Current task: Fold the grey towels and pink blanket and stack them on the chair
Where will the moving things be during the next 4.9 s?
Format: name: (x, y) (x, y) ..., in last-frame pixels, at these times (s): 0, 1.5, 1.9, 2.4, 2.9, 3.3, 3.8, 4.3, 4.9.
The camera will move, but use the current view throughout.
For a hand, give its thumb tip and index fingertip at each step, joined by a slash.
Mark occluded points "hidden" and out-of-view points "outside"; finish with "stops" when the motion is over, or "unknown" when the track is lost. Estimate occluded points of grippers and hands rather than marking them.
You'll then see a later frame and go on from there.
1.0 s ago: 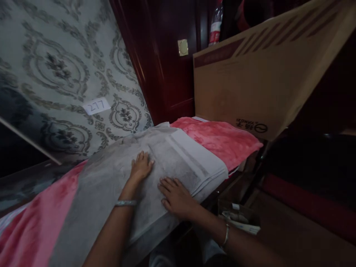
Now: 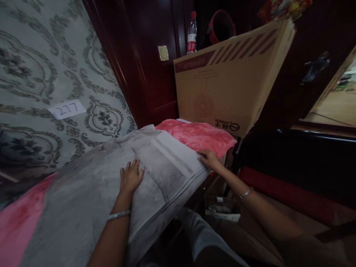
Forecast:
grey towel with striped border: (157, 172) (127, 197) (134, 195) (133, 195) (127, 201) (130, 198) (129, 196) (127, 199) (125, 201)
right hand: (199, 159)/(195, 154) (128, 185)/(121, 182) (137, 231)/(122, 215) (141, 224)/(126, 214) (145, 205)/(138, 189) (147, 220)/(140, 206) (130, 210)/(126, 195) (133, 220)/(128, 205) (127, 239)/(118, 234)

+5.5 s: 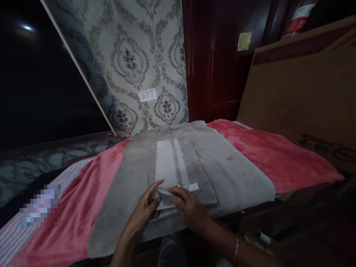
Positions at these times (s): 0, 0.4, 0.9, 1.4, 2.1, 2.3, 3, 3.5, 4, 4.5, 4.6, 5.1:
grey towel with striped border: (179, 174) (179, 173) (180, 174) (182, 175) (179, 173) (179, 173) (179, 173) (179, 175) (180, 173) (200, 203) (209, 211) (301, 248)
left hand: (165, 196)/(162, 182) (161, 191)/(160, 189) (161, 147)/(158, 142) (162, 141)/(161, 142) (184, 149)/(183, 143) (184, 149)/(183, 143) (167, 193)/(168, 180) (156, 195)/(149, 183) (154, 192)/(147, 178) (153, 199)/(165, 177) (156, 196)/(169, 176) (170, 199)/(182, 191)
right hand: (174, 201)/(166, 199) (166, 207)/(166, 204) (166, 205)/(168, 206) (166, 206)/(167, 208) (178, 195)/(174, 176) (178, 195)/(174, 177) (180, 193)/(175, 179) (166, 223)/(162, 196) (176, 199)/(163, 187) (238, 242)/(206, 226) (260, 256)/(227, 240) unknown

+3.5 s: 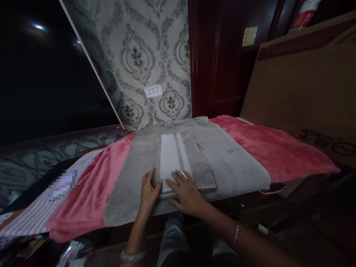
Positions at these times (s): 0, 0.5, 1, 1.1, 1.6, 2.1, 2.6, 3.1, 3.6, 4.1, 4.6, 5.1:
grey towel with striped border: (181, 163) (182, 161) (199, 185) (207, 191) (276, 210) (199, 113) (189, 168) (186, 169) (186, 169) (186, 169) (181, 170) (187, 168)
left hand: (160, 180)/(154, 170) (159, 175)/(152, 165) (157, 183)/(169, 165) (161, 181)/(172, 164) (172, 181)/(184, 175) (140, 120)/(137, 121) (147, 191)/(155, 182) (178, 159)/(174, 148) (173, 160)/(165, 151) (150, 160)/(150, 159) (150, 156)/(152, 161) (165, 163)/(163, 154)
right hand: (169, 202)/(166, 181) (178, 183)/(167, 173) (229, 212)/(203, 199) (245, 219)/(218, 205) outside (257, 90)/(253, 90) (239, 169)/(226, 166) (192, 158)/(191, 147) (192, 160)/(191, 150) (193, 160)/(192, 149) (190, 157)/(191, 147) (193, 161)/(194, 149)

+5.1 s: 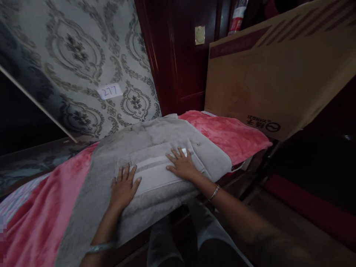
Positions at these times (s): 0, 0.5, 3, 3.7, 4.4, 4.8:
grey towel with striped border: (159, 176) (159, 176) outside outside outside outside
left hand: (136, 176)/(133, 165) (138, 178)/(135, 167) outside outside (262, 145)/(271, 127) unknown
right hand: (166, 166)/(166, 153) (180, 171)/(177, 160) outside outside outside outside

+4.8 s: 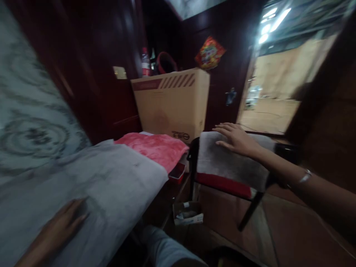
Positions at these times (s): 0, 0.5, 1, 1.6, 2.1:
plain grey towel: (86, 197) (86, 197) (86, 197) (63, 237) (64, 238)
right hand: (216, 143)/(211, 131) (130, 196)/(126, 187) (152, 182)/(150, 175) (158, 169)/(159, 169) unknown

